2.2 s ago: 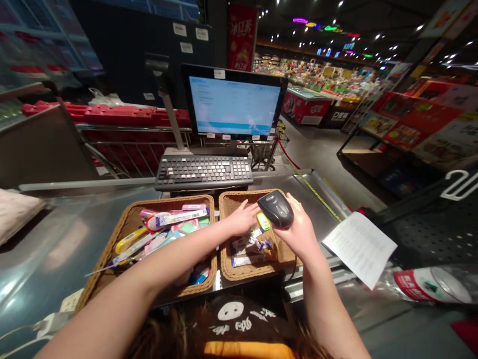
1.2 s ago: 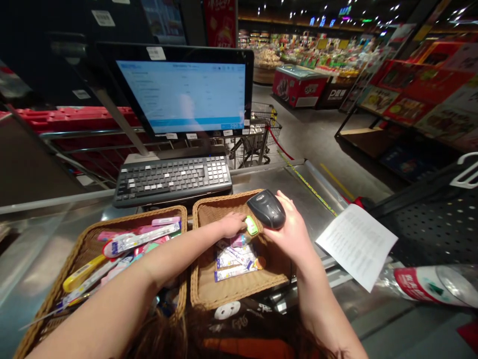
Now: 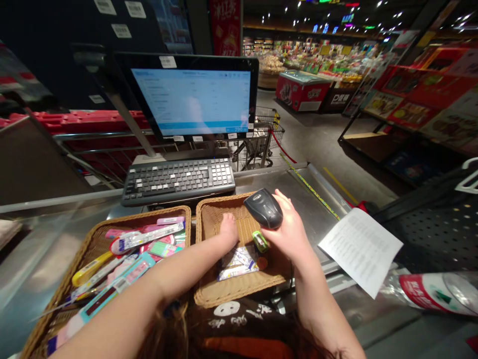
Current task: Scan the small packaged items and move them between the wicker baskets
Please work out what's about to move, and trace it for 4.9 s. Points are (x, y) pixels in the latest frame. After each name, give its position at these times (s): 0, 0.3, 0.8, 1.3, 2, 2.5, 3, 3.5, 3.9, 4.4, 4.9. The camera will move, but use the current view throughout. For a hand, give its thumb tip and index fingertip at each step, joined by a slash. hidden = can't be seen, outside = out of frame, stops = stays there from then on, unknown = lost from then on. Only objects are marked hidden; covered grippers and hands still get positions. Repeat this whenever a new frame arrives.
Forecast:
black handheld barcode scanner: (264, 208) (266, 210) (268, 213) (279, 218) (199, 254) (142, 292) (125, 295) (110, 296) (102, 301) (213, 247) (279, 234)
small pink and blue package: (237, 232) (237, 231) (242, 238) (246, 224) (161, 199) (113, 210) (99, 229) (93, 251) (96, 257) (96, 252) (96, 252)
left hand: (239, 237)/(236, 225) (238, 233)/(235, 229) (239, 242)/(244, 233) (239, 237)/(240, 226) (142, 226)/(149, 210) (93, 241)/(106, 220) (76, 262)/(89, 242) (76, 275)/(89, 255) (81, 268)/(92, 251) (163, 251)/(173, 225) (248, 240)/(261, 238)
right hand: (263, 225)/(262, 203) (265, 226)/(264, 203) (267, 230)/(267, 206) (274, 234)/(277, 209) (204, 274)/(189, 246) (155, 309)/(121, 290) (134, 319)/(113, 293) (118, 320)/(102, 293) (114, 322)/(93, 297) (211, 268)/(210, 236) (274, 251)/(280, 223)

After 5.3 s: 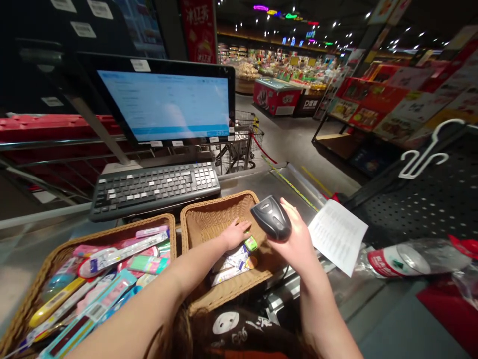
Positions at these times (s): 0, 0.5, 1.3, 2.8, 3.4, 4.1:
black handheld barcode scanner: (271, 217) (271, 214) (269, 216) (102, 271) (91, 296) (115, 286)
small lime green package: (251, 243) (247, 242) hidden outside outside (90, 264)
left hand: (247, 240)/(254, 236) (242, 242)/(244, 239) unknown
right hand: (267, 234)/(271, 209) (267, 228)/(271, 204) (265, 231)/(269, 207) (122, 293)/(88, 272) (111, 319)/(72, 301) (124, 308)/(108, 290)

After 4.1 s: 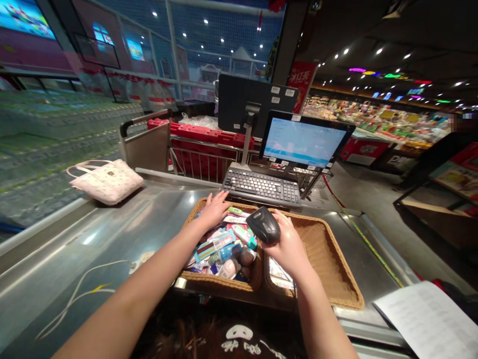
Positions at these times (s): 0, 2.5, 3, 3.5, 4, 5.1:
black handheld barcode scanner: (263, 225) (347, 227) (345, 226) (351, 229) (340, 228) (271, 229)
small lime green package: (235, 210) (226, 209) stops
slim white and purple packet: hidden (288, 258) (292, 250) (296, 240) (284, 203) (239, 198)
left hand: (228, 211)/(231, 208) (285, 247)/(285, 248) unknown
right hand: (264, 240)/(260, 226) (345, 239)/(346, 221) (344, 239)/(344, 221) (348, 241)/(350, 221) (339, 241)/(340, 221) (272, 240)/(268, 222)

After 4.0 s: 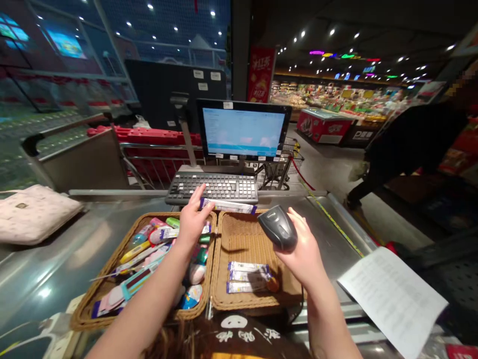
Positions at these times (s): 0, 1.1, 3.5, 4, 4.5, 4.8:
black handheld barcode scanner: (278, 227) (190, 251) (285, 220) stops
slim white and purple packet: (229, 206) (144, 220) (168, 247) stops
slim white and purple packet: (247, 267) (247, 267) (247, 267) (254, 249) (261, 230) (256, 206)
left hand: (213, 203)/(213, 198) (106, 225)/(119, 234) (261, 254)/(267, 256) unknown
right hand: (278, 243)/(277, 220) (192, 265)/(185, 244) (283, 232)/(283, 217) stops

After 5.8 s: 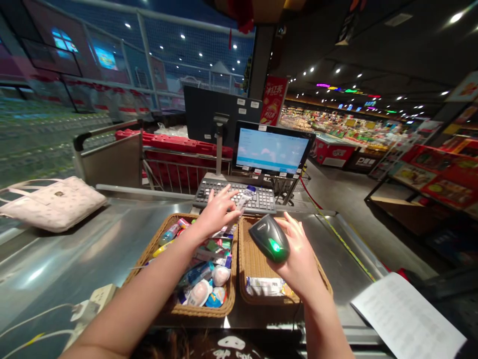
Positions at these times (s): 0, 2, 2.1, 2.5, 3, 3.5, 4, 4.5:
black handheld barcode scanner: (270, 238) (303, 243) (306, 242) (314, 238) (317, 237) (324, 238) (304, 229) (277, 233)
slim white and purple packet: (243, 200) (209, 256) stops
slim white and purple packet: (264, 282) (264, 282) (264, 282) (279, 279) (281, 277) (291, 221) (271, 196) (248, 197)
right hand: (274, 253)/(266, 231) (302, 257)/(302, 239) (306, 256)/(306, 238) (314, 252)/(313, 234) (316, 251)/(316, 233) (321, 251)/(324, 232) (302, 243)/(302, 222) (279, 247)/(274, 227)

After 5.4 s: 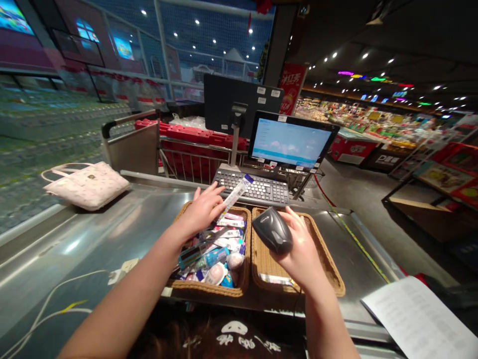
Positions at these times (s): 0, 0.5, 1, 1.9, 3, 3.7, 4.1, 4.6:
black handheld barcode scanner: (273, 229) (241, 239) (234, 247) (316, 235) (324, 230) (333, 220) (331, 213) (286, 218)
slim white and purple packet: (235, 195) (198, 213) (186, 228) (193, 233) (193, 233) (193, 233) hidden hidden
slim white and purple packet: (277, 279) (277, 279) hidden hidden hidden (286, 204) (278, 182) (255, 182)
left hand: (225, 205)/(220, 213) (194, 218)/(194, 226) (184, 236)/(180, 239) (272, 272)/(279, 266) unknown
right hand: (274, 245)/(269, 226) (243, 257)/(238, 234) (237, 264)/(231, 242) (315, 247)/(318, 229) (321, 242)/(324, 224) (329, 231)/(335, 211) (325, 225)/(330, 202) (287, 234)/(282, 214)

